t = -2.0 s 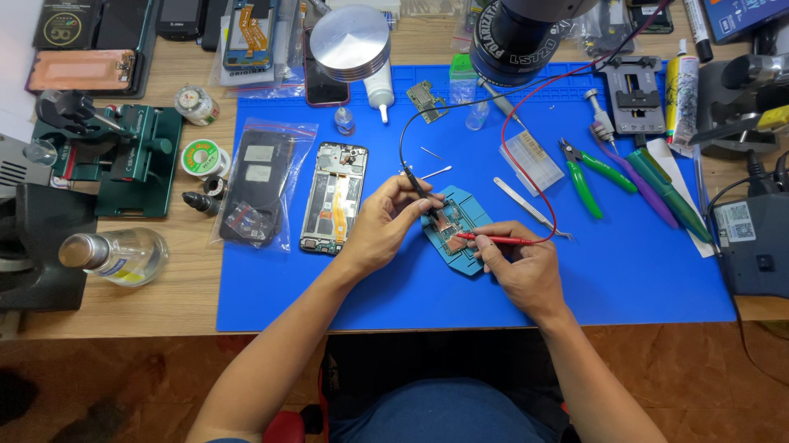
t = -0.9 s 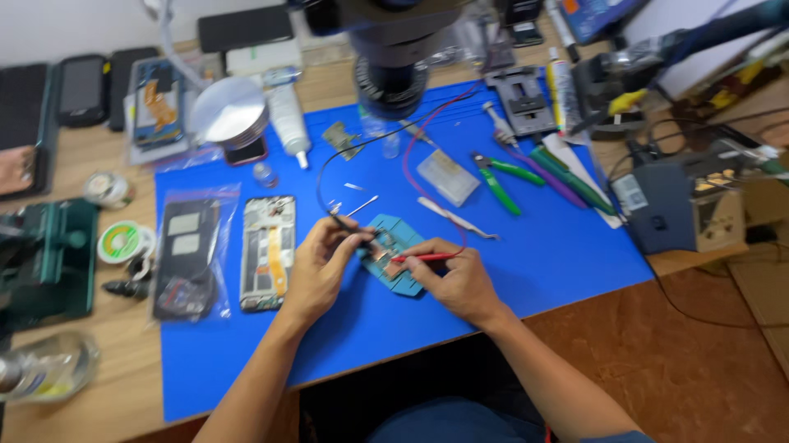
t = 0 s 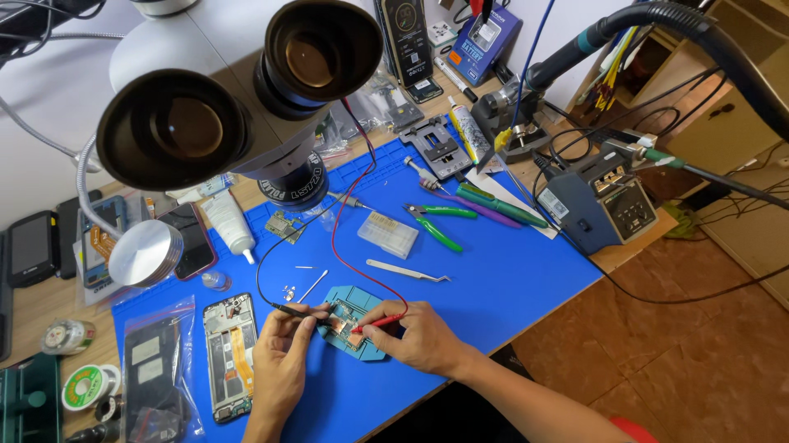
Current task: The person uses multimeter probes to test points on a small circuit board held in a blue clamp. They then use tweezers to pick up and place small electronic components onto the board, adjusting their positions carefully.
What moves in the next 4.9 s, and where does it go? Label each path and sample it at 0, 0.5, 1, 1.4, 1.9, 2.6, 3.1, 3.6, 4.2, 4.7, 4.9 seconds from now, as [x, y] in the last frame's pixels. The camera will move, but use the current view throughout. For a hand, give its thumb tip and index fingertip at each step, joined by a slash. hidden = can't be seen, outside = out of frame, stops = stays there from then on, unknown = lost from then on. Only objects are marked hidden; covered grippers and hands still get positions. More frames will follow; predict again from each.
right hand: [364, 330]/[359, 329] [371, 317]/[358, 305] [370, 321]/[361, 323] [358, 329]/[353, 323] [355, 324]/[352, 321] [354, 328]/[350, 323] [354, 328]/[349, 324] [354, 328]/[350, 325] [353, 332]/[350, 336] stops

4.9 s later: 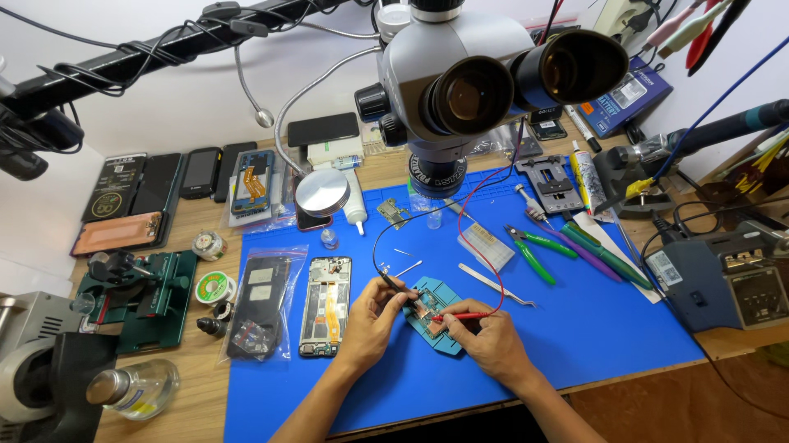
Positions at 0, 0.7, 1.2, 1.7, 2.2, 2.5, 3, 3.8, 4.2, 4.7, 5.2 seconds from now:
red multimeter probe: [465, 316] [462, 316] [461, 315] [462, 317] [462, 317] [461, 318] [448, 350] stops
right hand: [445, 319]/[439, 321] [443, 315]/[440, 310] [442, 316]/[440, 310] [443, 318]/[438, 320] [443, 319]/[438, 320] [443, 319]/[437, 314] [426, 339]/[423, 334] [425, 334]/[421, 330] [425, 334]/[421, 330] [426, 335]/[421, 329] [432, 343]/[427, 331]

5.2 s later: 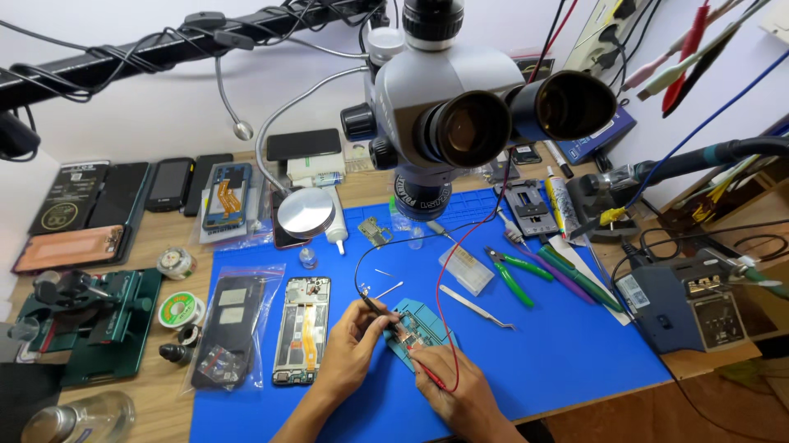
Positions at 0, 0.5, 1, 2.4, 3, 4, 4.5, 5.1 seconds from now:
red multimeter probe: [429, 372] [431, 378] [470, 321] [467, 328] [461, 319] [443, 316] hidden hidden
black multimeter probe: [375, 308] [375, 314] [372, 301] [537, 288] stops
small circuit board with copper shields: [407, 336] [407, 336] [407, 336] [407, 336] [407, 336] [407, 336] [410, 338] [387, 328]
tiny camera module: hidden hidden hidden hidden hidden [321, 280] [437, 309] [432, 335]
left hand: [384, 318]/[386, 311] [384, 323]/[385, 316] [374, 311]/[375, 290] [320, 280]/[318, 275] [313, 276]/[315, 271] [265, 317]/[271, 303] [422, 365]/[395, 317] [407, 348]/[377, 306]
right hand: [415, 368]/[411, 355] [417, 372]/[412, 360] [463, 296]/[482, 296] [449, 324]/[450, 318] [451, 317]/[450, 315] [321, 281]/[327, 275] [443, 313]/[443, 309] [432, 345]/[431, 339]

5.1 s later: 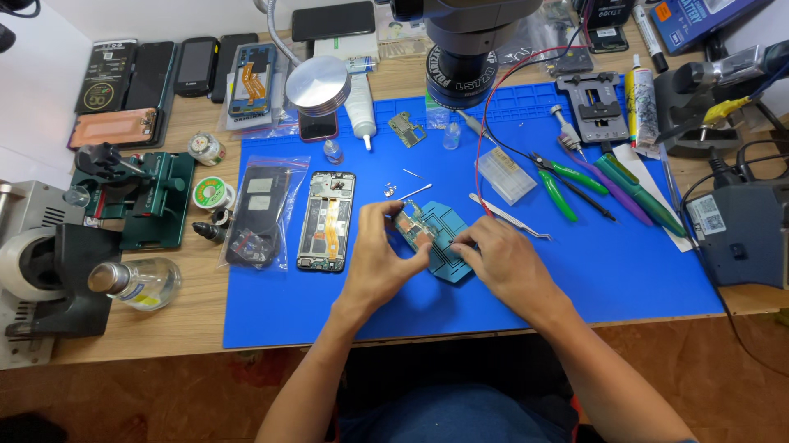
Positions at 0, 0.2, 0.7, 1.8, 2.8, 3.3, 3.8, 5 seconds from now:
small circuit board with copper shields: [413, 229] [391, 212] [388, 222] [410, 225] [403, 209] [411, 208] [422, 218] [419, 229]
tiny camera module: [457, 238] [454, 246] [456, 245] [427, 217] [458, 188] [459, 194] [418, 207] [420, 215]
left hand: [429, 248]/[402, 203] [403, 228]/[382, 193] [385, 231]/[377, 196] [402, 219]/[403, 196] [414, 230]/[418, 228] [401, 219]/[393, 213] [422, 220]/[417, 205] [386, 229]/[390, 207]
right hand: [456, 248]/[457, 243] [467, 227]/[463, 220] [458, 237]/[451, 242] [435, 217]/[430, 216] [458, 192]/[459, 185] [463, 198]/[463, 192] [431, 208]/[428, 203] [429, 216]/[421, 211]

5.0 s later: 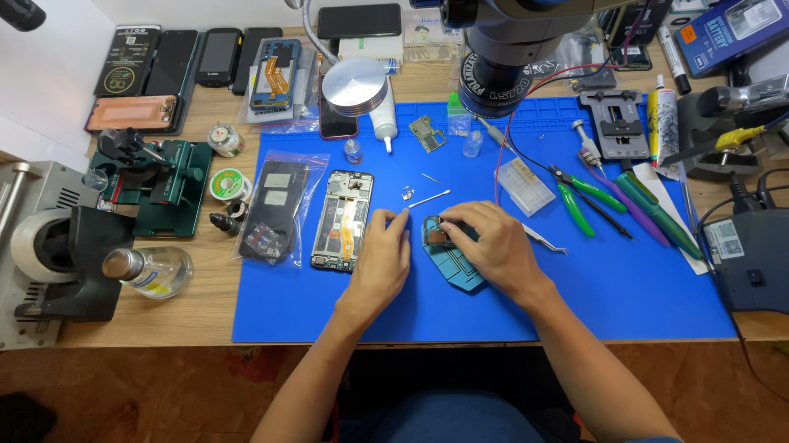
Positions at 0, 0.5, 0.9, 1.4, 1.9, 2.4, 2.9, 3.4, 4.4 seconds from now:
small circuit board with copper shields: [438, 235] [442, 235] [440, 234] [451, 232] [449, 233] [447, 230] [453, 232] [456, 232] [462, 232]
tiny camera module: [440, 221] [460, 214] [458, 220] [482, 217] [446, 225] [448, 220] [454, 220] stops
left hand: [403, 232]/[408, 211] [401, 251]/[401, 244] [418, 253]/[405, 194] [430, 249]/[427, 185] [441, 239]/[433, 198] [437, 220]/[443, 211] [449, 220]/[449, 213] [454, 221]/[453, 213] [446, 217]/[455, 213]
right hand: [449, 223]/[441, 217] [466, 218]/[460, 214] [463, 225]/[457, 219] [488, 221]/[482, 214] [452, 228]/[448, 222] [458, 224]/[454, 220] [460, 229]/[456, 223] [463, 227]/[459, 223] [466, 226]/[462, 220]

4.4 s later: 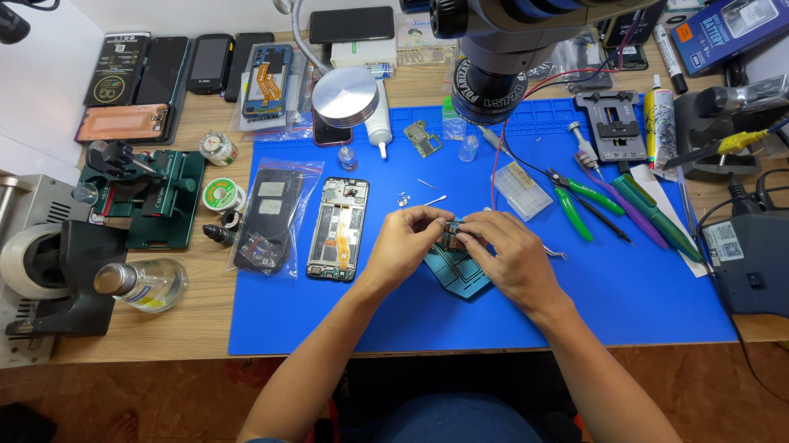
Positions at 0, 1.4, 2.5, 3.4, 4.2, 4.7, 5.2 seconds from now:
small circuit board with copper shields: [459, 237] [467, 241] [463, 242] [457, 251] stops
small black camera module: hidden hidden hidden hidden [344, 186] [413, 201] [426, 210]
left hand: [442, 223]/[451, 218] [450, 231]/[453, 220] [445, 225]/[450, 217] [352, 178]/[351, 169] [346, 184]/[345, 180] [407, 197]/[416, 194] [419, 206]/[427, 204]
right hand: [462, 233]/[458, 227] [469, 253]/[467, 224] [463, 253]/[464, 224] [454, 263]/[456, 235] [454, 263]/[457, 232] [443, 213]/[437, 206] [441, 203]/[436, 199]

